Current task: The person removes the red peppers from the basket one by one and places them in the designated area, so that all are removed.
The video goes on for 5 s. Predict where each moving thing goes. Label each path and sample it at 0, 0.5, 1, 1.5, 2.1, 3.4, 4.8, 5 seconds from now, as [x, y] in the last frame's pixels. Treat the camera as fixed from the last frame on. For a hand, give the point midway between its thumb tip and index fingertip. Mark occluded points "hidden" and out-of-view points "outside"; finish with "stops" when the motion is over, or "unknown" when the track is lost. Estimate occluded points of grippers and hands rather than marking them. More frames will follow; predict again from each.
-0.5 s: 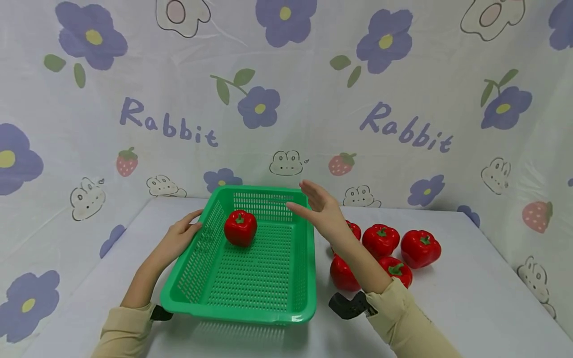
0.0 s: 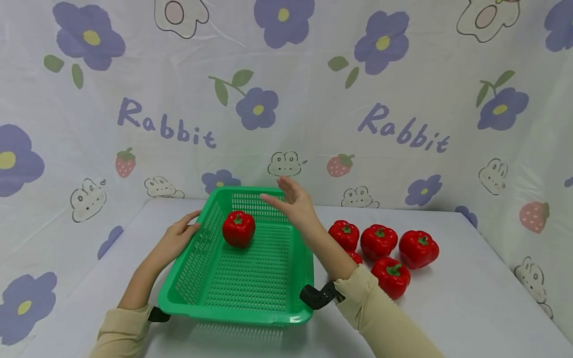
red bell pepper: [238, 229] [238, 229] [238, 229] [238, 229] [238, 230] [235, 218] [333, 221] [359, 229]
right hand: [279, 185] [264, 193] [257, 203] [255, 213] [249, 221] [248, 208] [342, 214] [366, 220]

